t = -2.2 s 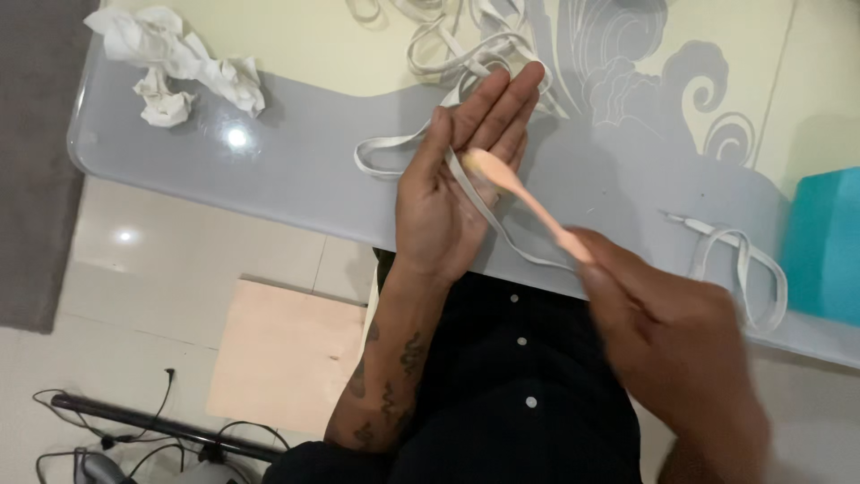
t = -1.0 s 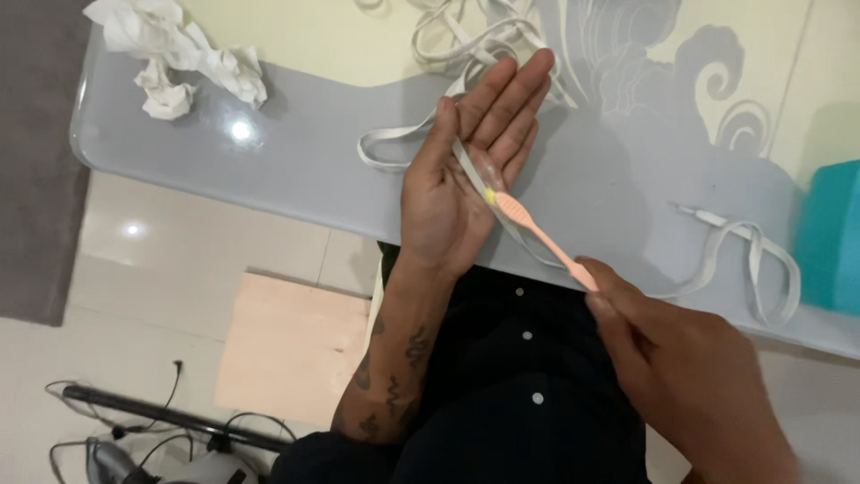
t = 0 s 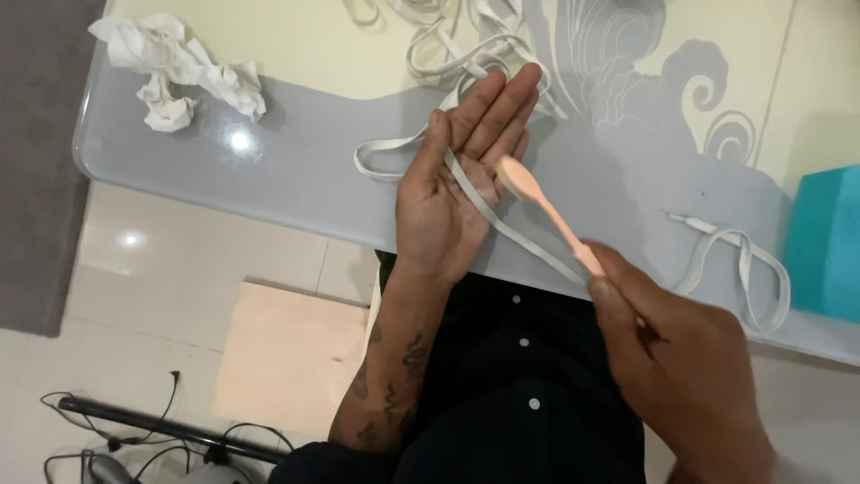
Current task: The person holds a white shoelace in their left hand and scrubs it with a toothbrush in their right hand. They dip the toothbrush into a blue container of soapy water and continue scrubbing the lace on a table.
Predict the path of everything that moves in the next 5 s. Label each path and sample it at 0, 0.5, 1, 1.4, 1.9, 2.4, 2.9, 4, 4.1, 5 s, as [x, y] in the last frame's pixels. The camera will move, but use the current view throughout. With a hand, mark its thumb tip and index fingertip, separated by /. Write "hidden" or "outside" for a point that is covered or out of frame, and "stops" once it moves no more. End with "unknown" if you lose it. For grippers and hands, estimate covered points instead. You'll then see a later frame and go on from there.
peach toothbrush: [560, 225] [524, 216] [547, 217] [571, 209] [540, 215] [516, 204] [489, 211] [510, 242] [531, 256] [542, 254]
white shoelace: [470, 191] [470, 195] [461, 188] [471, 184] [464, 185] [466, 187] [473, 206] [451, 176] [458, 183] [460, 188]
left hand: [437, 113]/[503, 75] [440, 119]/[506, 80] [425, 112]/[488, 69] [422, 113]/[486, 65] [425, 114]/[499, 76] [432, 112]/[506, 75] [430, 112]/[505, 79] [431, 113]/[508, 81] [433, 110]/[509, 77] [439, 111]/[516, 80]
right hand: [605, 287]/[580, 247] [571, 281]/[551, 239] [561, 268]/[563, 237] [591, 271]/[590, 235] [589, 280]/[564, 247] [562, 264]/[541, 227] [535, 275]/[526, 228] [554, 312]/[535, 259] [586, 322]/[570, 273] [601, 321]/[579, 275]

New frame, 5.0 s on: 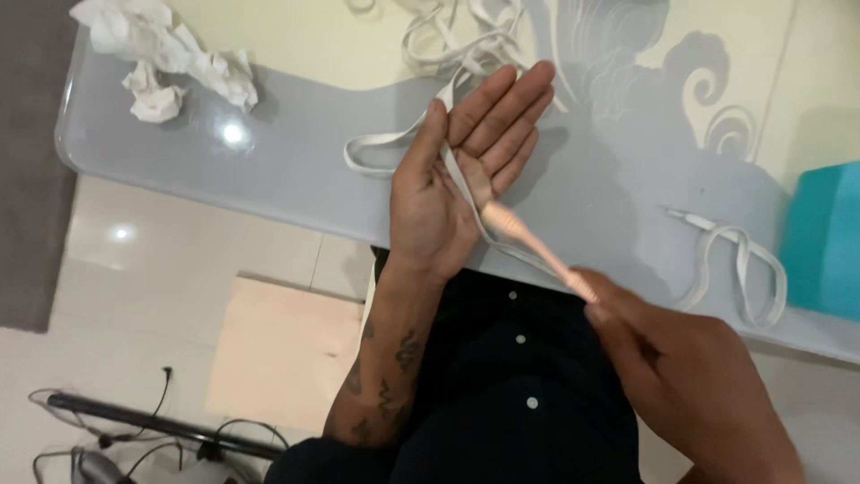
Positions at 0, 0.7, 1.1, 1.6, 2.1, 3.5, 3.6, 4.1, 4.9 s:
peach toothbrush: [542, 250] [495, 205] [493, 204] [496, 204] [490, 205] [488, 218] [511, 238] [528, 242] [494, 218]
white shoelace: [460, 181] [476, 201] [471, 200] [474, 198] [473, 198] [444, 154] [453, 168] [460, 176] [480, 216]
left hand: [438, 102]/[517, 70] [436, 101]/[514, 69] [435, 105]/[512, 71] [432, 103]/[511, 67] [439, 104]/[511, 67] [428, 102]/[492, 59] [424, 103]/[492, 58] [429, 102]/[508, 68] [435, 102]/[507, 61]
right hand: [601, 318]/[578, 271] [538, 273]/[529, 225] [541, 276]/[535, 227] [541, 278]/[536, 227] [529, 278]/[525, 224] [527, 288]/[523, 235] [554, 314]/[548, 260] [575, 316]/[560, 260] [536, 292]/[518, 241]

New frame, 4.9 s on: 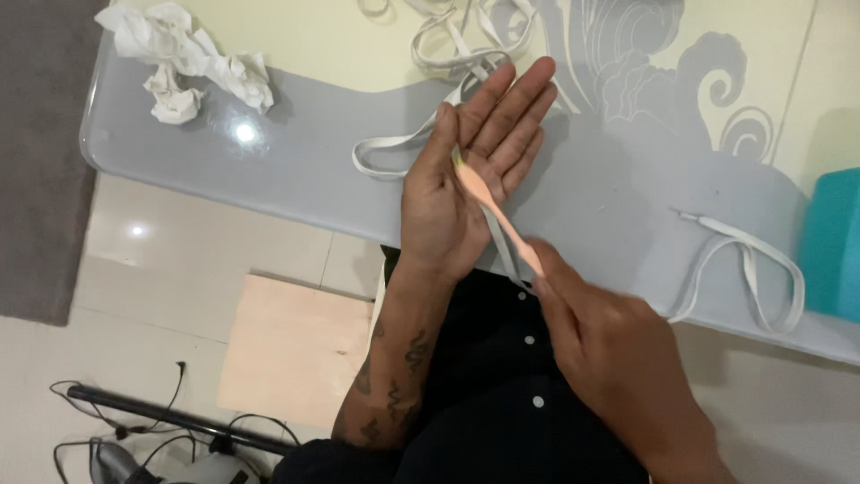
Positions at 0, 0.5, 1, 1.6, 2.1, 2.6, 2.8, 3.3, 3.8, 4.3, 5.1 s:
peach toothbrush: [501, 219] [501, 227] [516, 234] [536, 207] [667, 127] [534, 179] [558, 197] [531, 230] [545, 203] [526, 203] [569, 224]
white shoelace: [488, 218] [453, 160] [460, 166] [464, 172] [488, 166] [465, 165] [465, 179] [460, 172] [474, 185] stops
left hand: [444, 104]/[515, 64] [437, 104]/[506, 65] [431, 101]/[499, 57] [414, 105]/[459, 46] [437, 104]/[498, 58] [410, 110]/[467, 57] [423, 107]/[478, 55] [429, 108]/[491, 62] [438, 109]/[504, 68] [440, 107]/[506, 65] [428, 105]/[494, 60]
right hand: [542, 293]/[525, 242] [540, 300]/[524, 249] [562, 296]/[540, 251] [555, 260]/[567, 247] [654, 190]/[652, 164] [546, 230]/[543, 214] [566, 242]/[555, 237] [590, 292]/[566, 265] [602, 266]/[573, 230] [577, 269]/[552, 230] [604, 283]/[587, 261]

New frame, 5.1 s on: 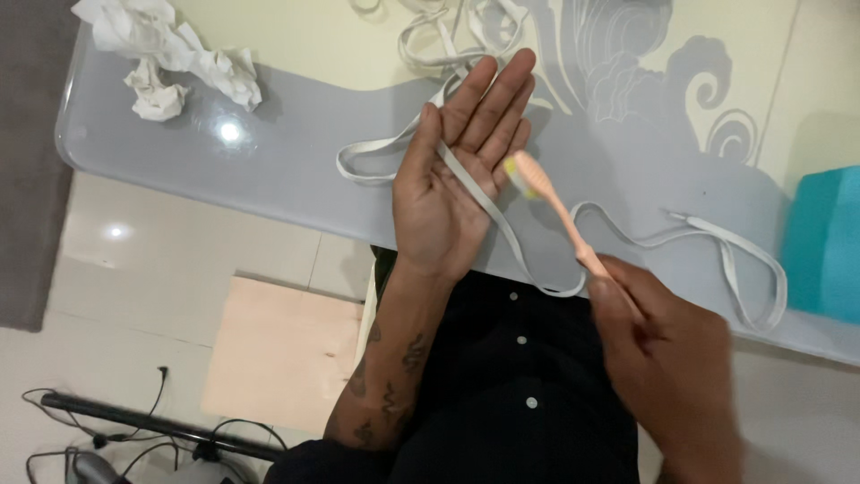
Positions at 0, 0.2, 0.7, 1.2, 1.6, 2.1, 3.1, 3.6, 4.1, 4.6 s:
peach toothbrush: [568, 226] [524, 238] [507, 201] [492, 193] [498, 199] [498, 208] [514, 234] [526, 217] [492, 205] [507, 204]
white shoelace: [469, 184] [450, 162] [472, 192] [468, 185] [482, 199] [474, 194] [457, 162] [472, 183] [445, 152] [466, 176]
left hand: [429, 106]/[495, 61] [424, 107]/[490, 61] [427, 104]/[498, 61] [424, 106]/[493, 63] [434, 106]/[505, 66] [428, 108]/[495, 64] [430, 103]/[496, 58] [424, 112]/[485, 65] [420, 108]/[471, 57] [421, 113]/[476, 61]
right hand: [603, 285]/[585, 263] [536, 291]/[553, 262] [556, 261]/[545, 220] [536, 261]/[520, 219] [543, 264]/[538, 219] [538, 280]/[526, 234] [554, 316]/[546, 258] [557, 304]/[553, 241] [520, 283]/[508, 227] [539, 305]/[535, 232]

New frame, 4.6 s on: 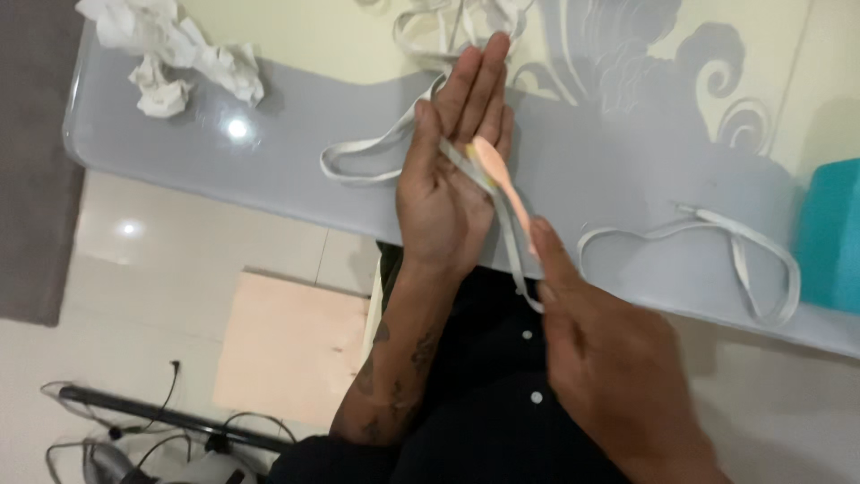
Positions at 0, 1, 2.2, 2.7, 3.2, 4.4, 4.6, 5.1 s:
peach toothbrush: [512, 198] [506, 209] [563, 247] [653, 152] [625, 181] [497, 201] [565, 219] [556, 219]
white shoelace: [469, 169] [471, 191] [468, 176] [473, 185] [477, 170] [474, 191] [475, 175] [473, 173]
left hand: [422, 105]/[479, 50] [442, 99]/[513, 62] [430, 96]/[500, 50] [438, 95]/[504, 52] [434, 97]/[501, 54] [431, 99]/[497, 51] [441, 97]/[505, 50] [435, 95]/[493, 44]
right hand: [545, 300]/[540, 225] [551, 298]/[529, 232] [593, 288]/[595, 230] [658, 226]/[666, 192] [639, 231]/[642, 228] [545, 271]/[526, 217] [614, 287]/[589, 239] [578, 276]/[579, 265]

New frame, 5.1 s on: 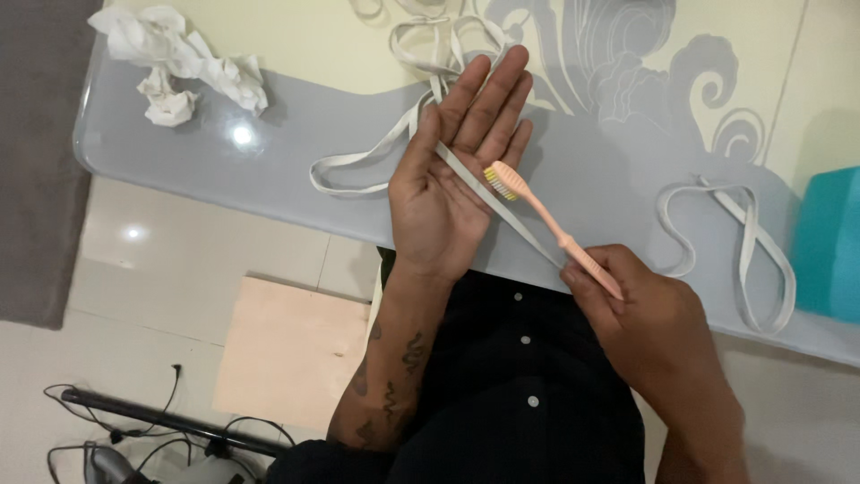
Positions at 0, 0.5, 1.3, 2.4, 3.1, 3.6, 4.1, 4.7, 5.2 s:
peach toothbrush: [552, 226] [531, 236] [507, 220] [551, 232] [501, 215] [513, 219] [552, 203] [524, 243] [513, 229]
white shoelace: [470, 181] [459, 174] [464, 190] [473, 185] [449, 160] [460, 164] [467, 185] [457, 180] [456, 167]
left hand: [433, 107]/[489, 58] [430, 109]/[497, 67] [437, 109]/[505, 71] [439, 109]/[511, 70] [436, 107]/[506, 68] [439, 103]/[514, 65] [426, 114]/[492, 66] [429, 111]/[495, 67] [435, 105]/[503, 60]
right hand: [574, 282]/[575, 272] [584, 308]/[563, 245] [553, 289]/[537, 236] [596, 307]/[584, 247] [546, 287]/[531, 234] [556, 293]/[546, 237] [571, 284]/[579, 224] [573, 327]/[560, 259] [560, 305]/[545, 239]

